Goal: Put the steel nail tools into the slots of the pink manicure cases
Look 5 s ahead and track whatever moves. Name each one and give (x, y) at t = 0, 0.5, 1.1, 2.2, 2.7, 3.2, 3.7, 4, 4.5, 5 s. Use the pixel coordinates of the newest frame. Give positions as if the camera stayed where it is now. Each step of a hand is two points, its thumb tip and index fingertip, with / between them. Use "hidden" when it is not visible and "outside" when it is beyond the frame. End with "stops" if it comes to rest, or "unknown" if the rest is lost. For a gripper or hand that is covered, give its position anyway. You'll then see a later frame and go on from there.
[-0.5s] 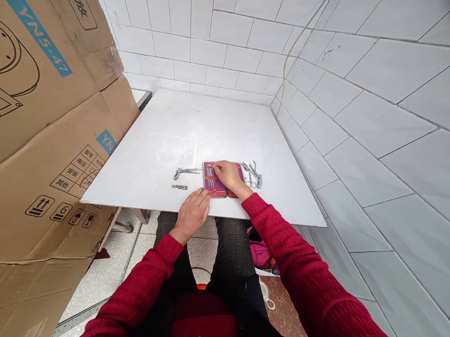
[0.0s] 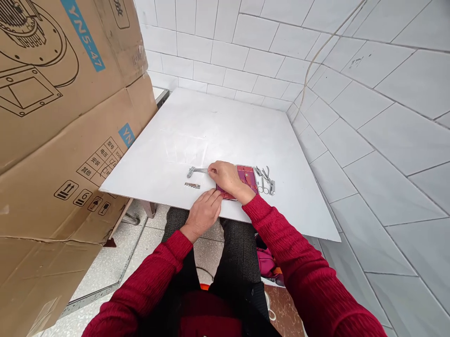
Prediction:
flat steel nail tool: (201, 168) (200, 170) (200, 171) (200, 165) (199, 164) (205, 166) (219, 170) (227, 172) (232, 168) (231, 167)
right hand: (212, 171)/(210, 175) (191, 175)/(188, 177) (205, 171)/(203, 171) (203, 171)/(205, 174) (206, 172)/(206, 172) (208, 171)/(209, 173) (218, 171)/(223, 166) (226, 170)/(231, 164) (235, 164)/(234, 159) (233, 164)/(231, 157)

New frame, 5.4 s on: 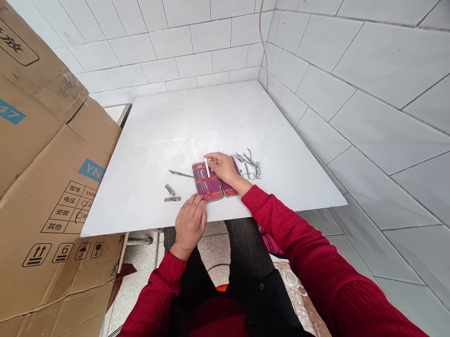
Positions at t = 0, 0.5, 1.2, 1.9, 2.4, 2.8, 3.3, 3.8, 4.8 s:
flat steel nail tool: (207, 168) (208, 169) (207, 174) (206, 180) stops
thin steel nail pick: (182, 173) (182, 173) (182, 173) (182, 173) (182, 173) (179, 175) (179, 175) (187, 166) (211, 166)
right hand: (208, 162)/(203, 158) (215, 162)/(205, 161) (214, 166)/(206, 169) (209, 165)/(203, 166) (186, 176)/(186, 179) (185, 173)/(186, 177) (184, 174)/(183, 176) (185, 171)/(188, 169) (208, 167)/(206, 156)

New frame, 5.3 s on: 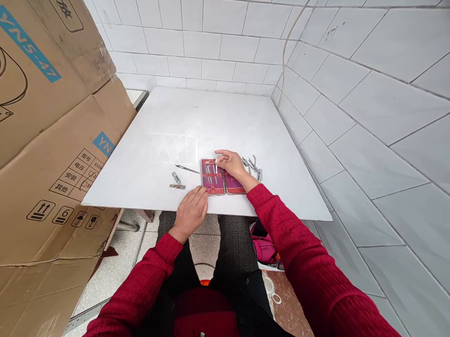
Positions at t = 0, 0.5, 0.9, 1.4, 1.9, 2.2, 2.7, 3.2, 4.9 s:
thin steel nail pick: (217, 164) (216, 167) (215, 171) stops
long steel nail file: (188, 168) (188, 168) (188, 168) (188, 168) (188, 168) (182, 171) (189, 165) (209, 163) hidden
right hand: (215, 163)/(213, 154) (220, 162)/(212, 161) (220, 162)/(212, 163) (216, 160)/(210, 158) (192, 169)/(192, 170) (188, 173)/(188, 174) (191, 168)/(190, 170) (208, 166)/(207, 151) unknown

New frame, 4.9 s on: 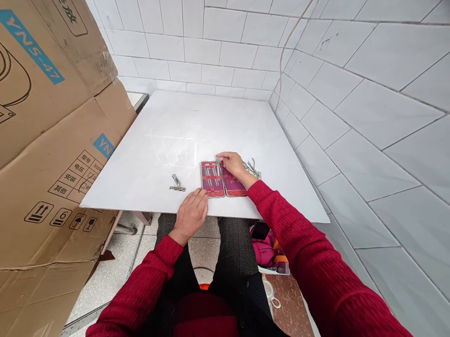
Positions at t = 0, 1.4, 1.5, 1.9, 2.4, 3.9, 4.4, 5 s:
slim steel nail clipper: (177, 188) (177, 188) (177, 188) (177, 188) (177, 190) (220, 192) (215, 194) hidden
left hand: (205, 204)/(212, 194) (205, 204)/(211, 195) (206, 204)/(212, 195) (206, 204)/(211, 196) (205, 206)/(207, 207) (206, 204)/(210, 196) stops

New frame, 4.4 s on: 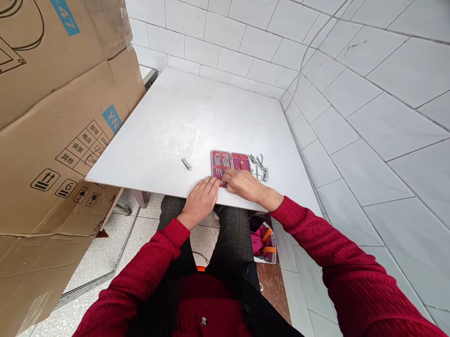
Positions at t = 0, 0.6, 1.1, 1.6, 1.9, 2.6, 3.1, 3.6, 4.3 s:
small steel nail clipper: (186, 164) (186, 164) (186, 164) (185, 165) (187, 164) (193, 169) (193, 167) (200, 166) (226, 176)
right hand: (229, 184)/(226, 184) (222, 183)/(219, 184) (212, 173)/(205, 172) (191, 166)/(191, 167) (194, 165)/(193, 169) (192, 164)/(197, 165) (197, 170)/(198, 171) (207, 169)/(204, 165) (233, 178)/(229, 177)

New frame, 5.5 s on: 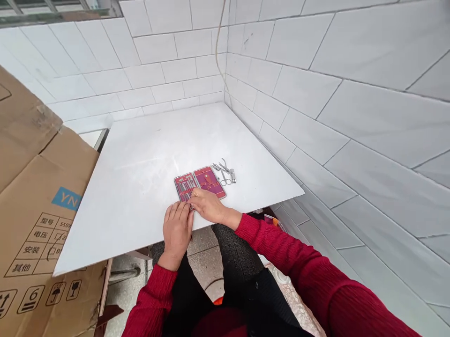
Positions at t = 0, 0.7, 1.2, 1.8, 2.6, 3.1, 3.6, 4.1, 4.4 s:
steel tweezers: (226, 171) (226, 171) (226, 162) (226, 165) (228, 160) (204, 175) (214, 177) (213, 179) (213, 181)
left hand: (191, 213)/(192, 204) (193, 211)/(192, 204) (189, 200)/(189, 198) (186, 173)/(189, 174) (185, 176)/(191, 179) stops
right hand: (190, 203)/(189, 207) (197, 191)/(193, 191) (227, 159)/(226, 161) (230, 168)/(230, 171) (227, 161)/(229, 162) (203, 176)/(198, 169) (211, 174)/(211, 169) (211, 176)/(209, 173) (212, 175)/(210, 177)

